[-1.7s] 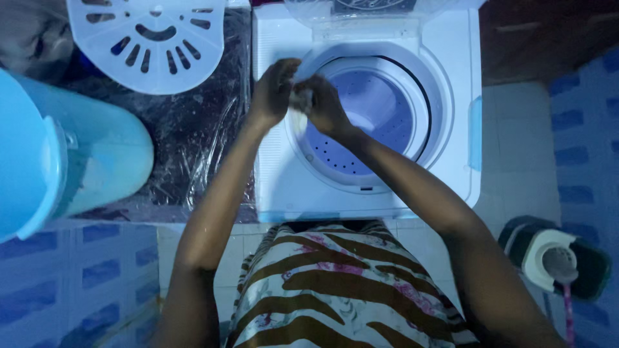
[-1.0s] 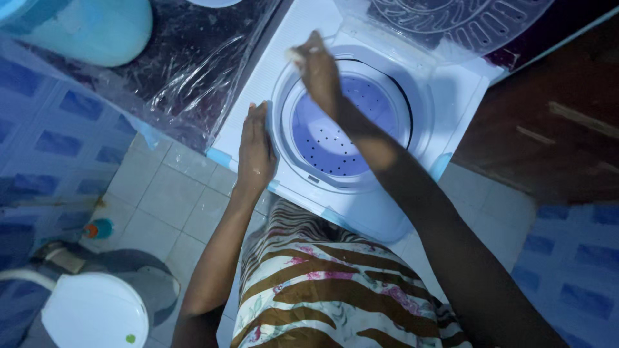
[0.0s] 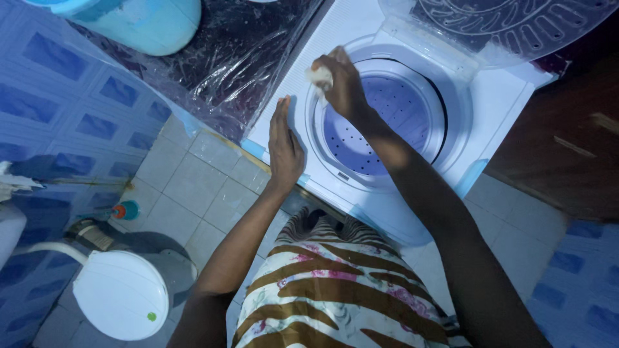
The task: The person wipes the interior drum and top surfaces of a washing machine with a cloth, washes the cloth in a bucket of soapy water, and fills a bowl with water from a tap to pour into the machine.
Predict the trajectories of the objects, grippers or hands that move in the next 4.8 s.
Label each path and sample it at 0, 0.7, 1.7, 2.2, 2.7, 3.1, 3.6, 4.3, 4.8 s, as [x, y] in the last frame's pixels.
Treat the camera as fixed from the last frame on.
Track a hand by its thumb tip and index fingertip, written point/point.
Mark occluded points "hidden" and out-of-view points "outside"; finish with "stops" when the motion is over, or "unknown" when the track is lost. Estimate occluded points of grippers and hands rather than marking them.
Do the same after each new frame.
white cloth: [319, 75] [306, 119] [263, 143] [348, 185] [272, 154] [274, 156] [385, 206] [413, 227] [466, 163]
left hand: [290, 128]/[285, 98] [281, 145]/[268, 123] [283, 173]/[265, 163] [291, 177]/[263, 173] [349, 186]/[319, 189] [338, 202]/[315, 200] [326, 216]/[312, 203] [348, 224]/[330, 208] [407, 194]/[395, 182]
right hand: [320, 82]/[317, 67] [312, 131]/[304, 123] [265, 146]/[258, 137] [353, 196]/[343, 193] [275, 150]/[267, 152] [275, 155]/[271, 153] [388, 214]/[378, 213] [418, 235]/[405, 226] [479, 173]/[466, 175]

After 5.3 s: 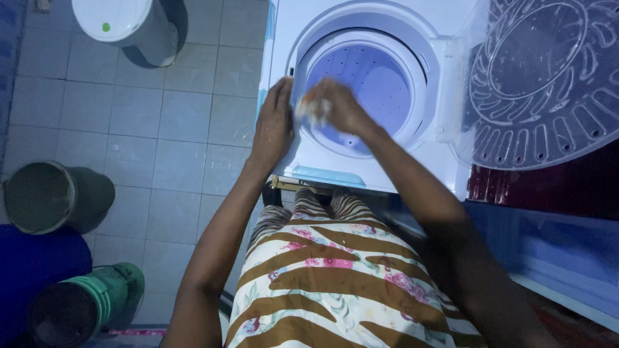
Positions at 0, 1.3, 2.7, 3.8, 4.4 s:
white cloth: [311, 110] [329, 42] [348, 105] [353, 141] [403, 123]
left hand: [285, 116]/[288, 81] [308, 99]/[315, 83] [324, 81]/[329, 72] [300, 59]/[298, 34] [314, 101]/[308, 95]
right hand: [316, 109]/[307, 101] [325, 51]/[329, 48] [344, 106]/[345, 88] [345, 133]/[338, 131] [397, 126]/[394, 120]

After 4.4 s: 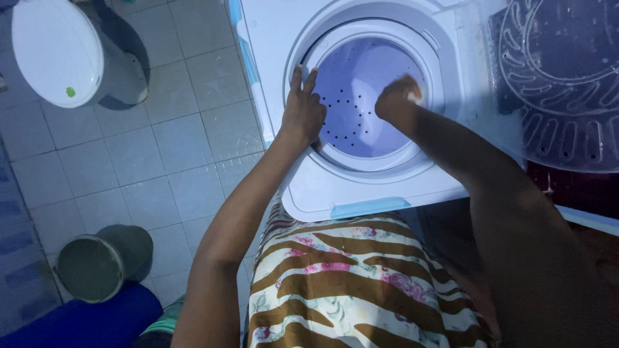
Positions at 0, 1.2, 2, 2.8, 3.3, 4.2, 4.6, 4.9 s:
white cloth: [414, 94] [309, 87] [361, 147] [355, 148] [340, 102] [352, 97] [357, 95] [338, 154]
left hand: [322, 124]/[313, 118] [319, 117]/[315, 118] [319, 131]/[312, 130] [320, 123]/[312, 128] [309, 129]/[306, 132] [316, 125]/[308, 132] [318, 124]/[310, 134] [318, 127]/[319, 128]
right hand: [409, 99]/[403, 93] [311, 66]/[304, 64] [341, 135]/[341, 140] [370, 143]/[372, 146] [344, 105]/[344, 107] [354, 133]/[354, 134] [377, 121]/[377, 121] [372, 134]/[372, 134]

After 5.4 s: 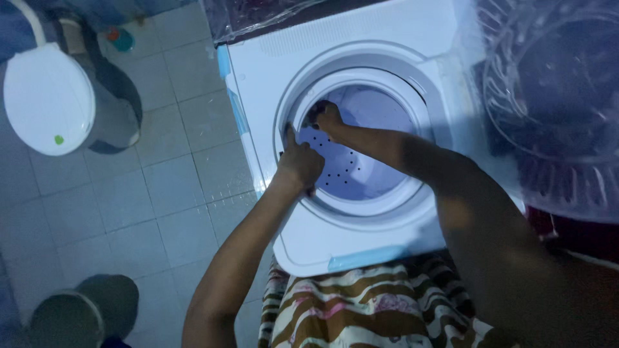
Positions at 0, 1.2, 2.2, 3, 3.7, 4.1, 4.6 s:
white cloth: [314, 116] [378, 177] [405, 200] [449, 201] [428, 240] [417, 232] [424, 244]
left hand: [316, 166]/[310, 169] [313, 193]/[323, 167] [371, 187]/[384, 165] [408, 211]/[417, 200] [394, 246]/[409, 238] [376, 282]/[385, 256] [390, 286]/[383, 270]
right hand: [313, 114]/[310, 109] [384, 178]/[374, 163] [417, 231]/[402, 208] [459, 216]/[465, 217] [425, 256]/[433, 243] [435, 261]/[432, 231] [430, 267]/[426, 249]

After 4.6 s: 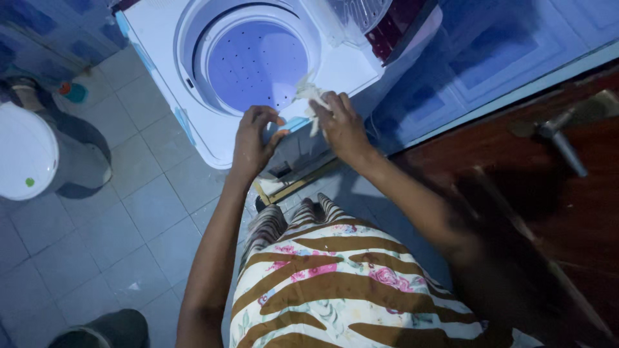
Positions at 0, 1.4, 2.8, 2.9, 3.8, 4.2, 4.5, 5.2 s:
white cloth: [310, 100] [268, 108] [259, 20] [258, 29] [129, 34] [159, 29] [217, 22] outside
clear round plastic inner lid: [356, 14] [356, 14] outside outside [235, 37] stops
maroon Air Dry outer lid: [399, 21] [399, 21] [399, 21] [399, 21] [399, 21] [399, 21] [399, 21] outside
left hand: [288, 134]/[278, 123] [233, 146]/[226, 125] outside/[262, 1] outside/[258, 3] [120, 8]/[132, 11] [153, 3]/[165, 2] outside outside
right hand: [326, 120]/[312, 101] [274, 109]/[264, 98] outside outside [253, 107]/[220, 91] [254, 115]/[227, 95] [311, 56]/[328, 22] outside

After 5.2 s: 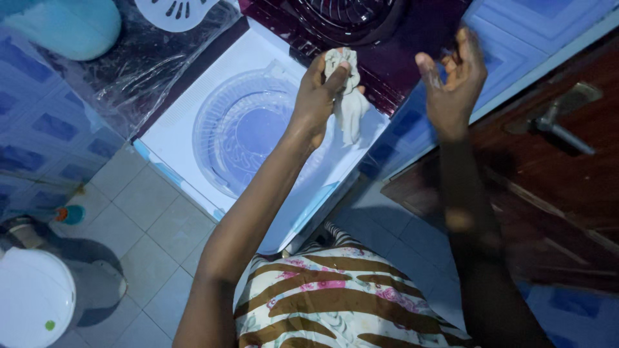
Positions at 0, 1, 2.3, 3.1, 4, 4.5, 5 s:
white cloth: [345, 89] [136, 208] [199, 163] [111, 185] outside outside outside
maroon Air Dry outer lid: [363, 24] [251, 125] [260, 131] stops
left hand: [346, 64]/[348, 58] [135, 205]/[128, 189] [192, 164]/[183, 133] [117, 204]/[84, 168] outside outside outside
right hand: [423, 59]/[461, 29] [334, 199]/[313, 178] [281, 218]/[255, 171] [113, 186]/[110, 178] outside outside [88, 31]/[96, 32]

